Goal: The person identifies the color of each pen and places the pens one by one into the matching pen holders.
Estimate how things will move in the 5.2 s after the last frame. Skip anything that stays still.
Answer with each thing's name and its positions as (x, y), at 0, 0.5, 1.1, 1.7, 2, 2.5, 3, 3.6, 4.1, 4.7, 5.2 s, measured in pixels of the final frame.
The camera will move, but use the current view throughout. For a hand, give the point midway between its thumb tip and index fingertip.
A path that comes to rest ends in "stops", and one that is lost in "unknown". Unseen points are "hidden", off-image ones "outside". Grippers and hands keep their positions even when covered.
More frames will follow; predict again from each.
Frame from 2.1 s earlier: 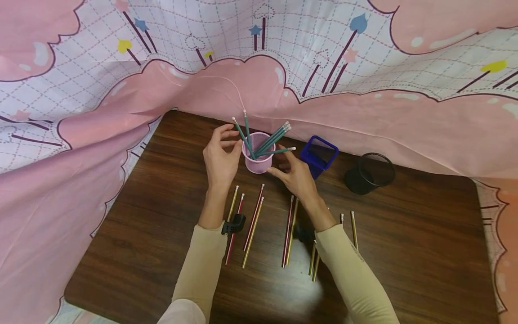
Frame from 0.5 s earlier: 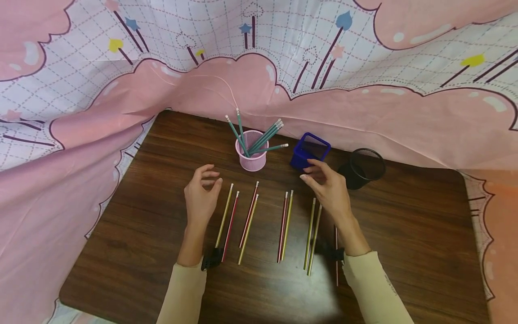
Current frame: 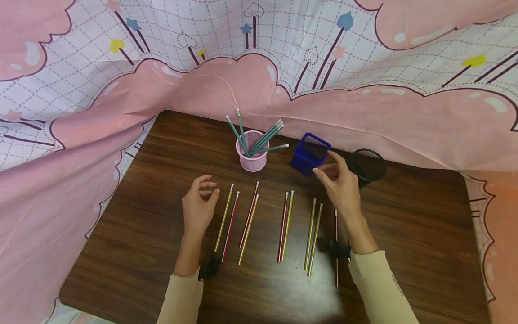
yellow pencil: (224, 218) (224, 218) (224, 218) (224, 218) (224, 218) (226, 207) (225, 211) (229, 211) (240, 207) (262, 196) (273, 182)
left hand: (219, 184) (219, 192) (221, 196) (230, 201) (232, 203) (231, 201) (231, 202) (238, 194) (248, 190) (269, 182) (282, 170)

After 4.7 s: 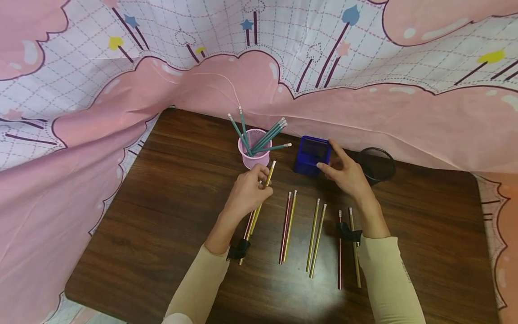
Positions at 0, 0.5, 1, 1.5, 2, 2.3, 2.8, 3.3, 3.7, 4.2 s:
yellow pencil: (262, 198) (273, 184) (280, 170) (288, 153) (296, 143) (300, 133) (300, 128) (307, 146) stops
left hand: (271, 182) (284, 170) (289, 155) (296, 139) (302, 129) (304, 121) (302, 117) (305, 116) (300, 114) (272, 136)

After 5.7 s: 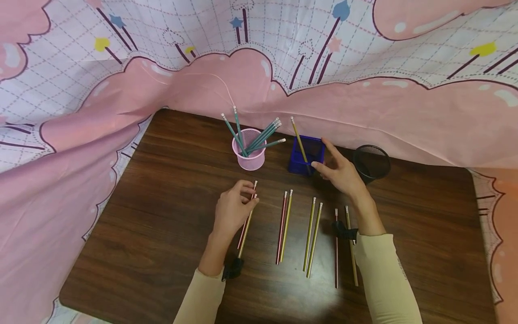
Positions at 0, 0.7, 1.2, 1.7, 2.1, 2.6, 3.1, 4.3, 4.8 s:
yellow pencil: (246, 231) (246, 231) (247, 230) (253, 221) (257, 223) (273, 209) (281, 194) (286, 151) (290, 138)
left hand: (259, 191) (257, 200) (259, 205) (261, 206) (266, 208) (286, 188) (291, 174) (294, 129) (294, 117)

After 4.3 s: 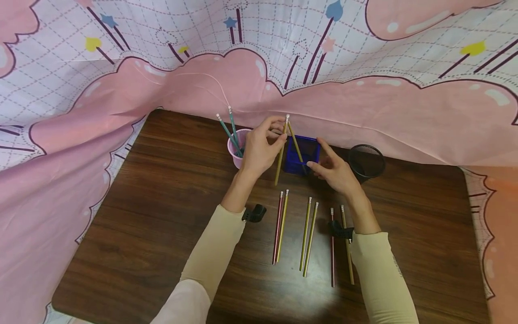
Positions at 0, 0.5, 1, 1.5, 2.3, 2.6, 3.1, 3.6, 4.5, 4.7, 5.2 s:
yellow pencil: (282, 151) (285, 138) (286, 128) (290, 126) (295, 143) stops
left hand: (289, 129) (289, 117) (285, 106) (291, 106) (295, 109) (293, 113) (294, 135) (294, 152) (293, 183) (294, 189) (294, 196)

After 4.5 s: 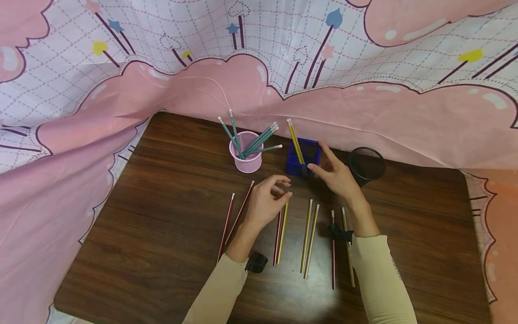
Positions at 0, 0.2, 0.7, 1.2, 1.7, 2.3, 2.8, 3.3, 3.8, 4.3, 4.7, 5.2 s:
yellow pencil: (283, 228) (283, 228) (283, 228) (284, 229) (286, 230) (288, 228) (285, 220) (285, 210) (289, 196) (295, 186) (296, 181) (300, 177)
left hand: (293, 187) (294, 193) (294, 200) (296, 201) (301, 203) (303, 201) (298, 192) (295, 183) (297, 169) (301, 158) (301, 153) (304, 149)

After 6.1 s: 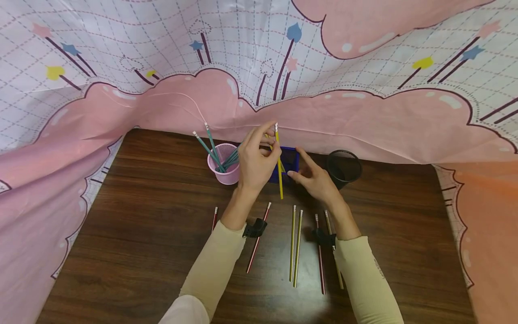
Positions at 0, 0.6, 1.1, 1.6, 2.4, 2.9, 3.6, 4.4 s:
yellow pencil: (279, 162) (274, 143) (274, 140) (276, 153) stops
left hand: (280, 133) (273, 117) (272, 114) (278, 118) (287, 159) (283, 165) (279, 167) (275, 164)
right hand: (298, 161) (296, 161) (297, 162) (296, 162) (298, 161) (300, 162) (303, 169) (309, 176)

